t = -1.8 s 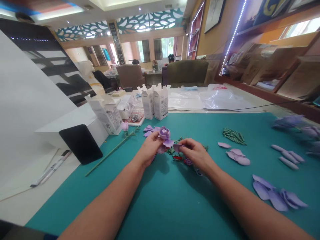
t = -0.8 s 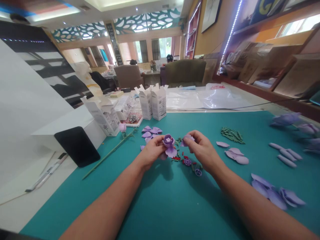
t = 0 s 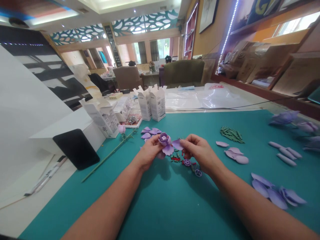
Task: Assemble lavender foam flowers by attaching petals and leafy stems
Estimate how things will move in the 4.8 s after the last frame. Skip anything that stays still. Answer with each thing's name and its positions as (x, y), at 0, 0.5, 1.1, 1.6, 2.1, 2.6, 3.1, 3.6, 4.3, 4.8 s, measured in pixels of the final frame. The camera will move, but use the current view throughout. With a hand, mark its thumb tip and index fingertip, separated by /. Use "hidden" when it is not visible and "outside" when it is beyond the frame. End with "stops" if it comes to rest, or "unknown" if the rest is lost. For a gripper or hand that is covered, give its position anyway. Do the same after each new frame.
lavender flower head: (165, 142) (164, 140) (165, 140) (164, 141) (165, 141) (165, 140) (167, 139) (168, 137) (155, 130) (154, 130)
lavender petal: (177, 144) (176, 145) (177, 144) (177, 145) (176, 145) (173, 149) (172, 147) (173, 146) (164, 137) (162, 137)
lavender petal: hidden hidden hidden hidden hidden hidden hidden hidden (147, 163) (155, 161)
left hand: (171, 142)/(170, 138) (170, 142)/(168, 139) (171, 142)/(169, 138) (171, 141)/(170, 138) (172, 141)/(170, 138) (169, 142)/(167, 143) (166, 146)/(168, 139) (166, 144)/(168, 135) (156, 135)/(157, 130) (154, 134)/(154, 128)
right hand: (179, 140)/(185, 146) (179, 140)/(186, 147) (179, 141)/(186, 147) (179, 141)/(187, 147) (178, 141)/(186, 147) (173, 149)/(180, 152) (173, 145)/(179, 151) (173, 145)/(179, 151) (170, 157)/(165, 157) (145, 174)/(139, 167)

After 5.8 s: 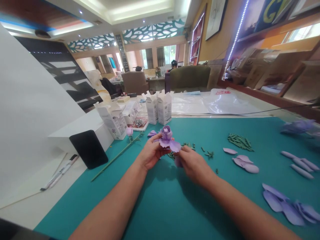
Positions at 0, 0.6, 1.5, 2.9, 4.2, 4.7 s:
lavender flower head: (167, 137) (173, 143) (175, 144) stops
lavender petal: (175, 146) (180, 152) (182, 155) (183, 157) (178, 156) (178, 155)
lavender petal: (178, 161) (188, 142) (186, 145) (185, 148) (183, 146) (182, 147)
left hand: (169, 142)/(169, 135) (175, 147)/(175, 139) (176, 149)/(176, 141) (179, 151)/(179, 143) (177, 147)/(178, 141) (177, 147)/(178, 141)
right hand: (181, 158)/(176, 162) (192, 143)/(189, 140) (188, 145)/(189, 141) (187, 146)/(189, 143) (183, 145)/(186, 144) (182, 145)/(185, 144)

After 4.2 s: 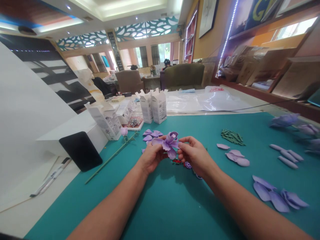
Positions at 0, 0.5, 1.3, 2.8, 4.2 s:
lavender flower head: (170, 143) (170, 143) (153, 131) (159, 136) (167, 143)
lavender petal: (171, 154) (172, 153) (156, 139) hidden hidden
lavender petal: (176, 144) (176, 145) (162, 132) hidden hidden
lavender petal: hidden hidden (152, 156) (172, 155) (179, 142)
left hand: (171, 145)/(172, 139) (170, 145)/(172, 139) (153, 136)/(154, 132) (158, 139)/(159, 136) (167, 143)/(167, 140)
right hand: (176, 142)/(179, 142) (175, 143)/(179, 142) (177, 142)/(177, 142) (174, 154)/(171, 153) (180, 140)/(185, 145)

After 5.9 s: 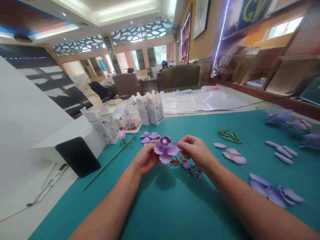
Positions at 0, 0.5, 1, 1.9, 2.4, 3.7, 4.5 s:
lavender flower head: (165, 147) (165, 148) (166, 148) (165, 143) (160, 143) (139, 135) (139, 134)
lavender petal: (174, 146) (174, 147) (175, 147) (171, 148) (169, 146) (148, 134) (149, 133)
left hand: (162, 147)/(164, 146) (165, 148)/(164, 147) (166, 149)/(164, 149) (154, 135)/(163, 140) (155, 136)/(163, 139) (131, 129)/(139, 130) (130, 128)/(140, 129)
right hand: (176, 144)/(182, 147) (176, 145)/(182, 148) (177, 146)/(181, 148) (173, 146)/(178, 147) (171, 145)/(175, 148) (155, 164)/(154, 166) (146, 159)/(147, 161)

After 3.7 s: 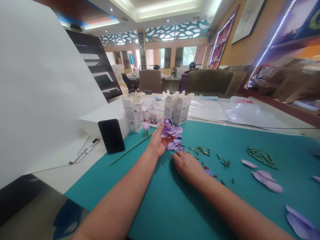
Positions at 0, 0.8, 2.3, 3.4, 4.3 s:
lavender flower head: (170, 129) (172, 128) (192, 147) (194, 150) (195, 151)
lavender petal: hidden (173, 158) (205, 149) (202, 152) (202, 152)
left hand: (163, 122)/(170, 125) (165, 121)/(172, 124) (196, 144)/(192, 145) (199, 147)/(192, 145) (201, 148)/(194, 145)
right hand: (177, 160)/(174, 162) (170, 153)/(170, 156) (208, 146)/(205, 150) (204, 150)/(209, 154) (204, 151)/(209, 155)

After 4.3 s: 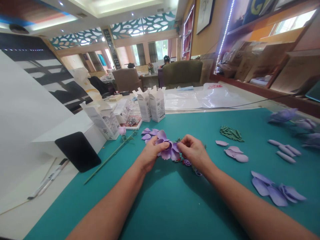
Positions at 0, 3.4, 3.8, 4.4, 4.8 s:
lavender flower head: (167, 147) (129, 127) (125, 129) (134, 129) (135, 130)
lavender petal: hidden hidden hidden (142, 164) (151, 158)
pile of lavender petals: (149, 134) (149, 134) (147, 146) (151, 163) (156, 158)
left hand: (171, 144)/(167, 141) (121, 124)/(123, 126) (121, 124)/(122, 125) (129, 126)/(128, 128) (130, 126)/(129, 129)
right hand: (177, 145)/(182, 147) (155, 131)/(153, 133) (140, 136)/(141, 133) (144, 150)/(142, 146) (139, 167)/(138, 168)

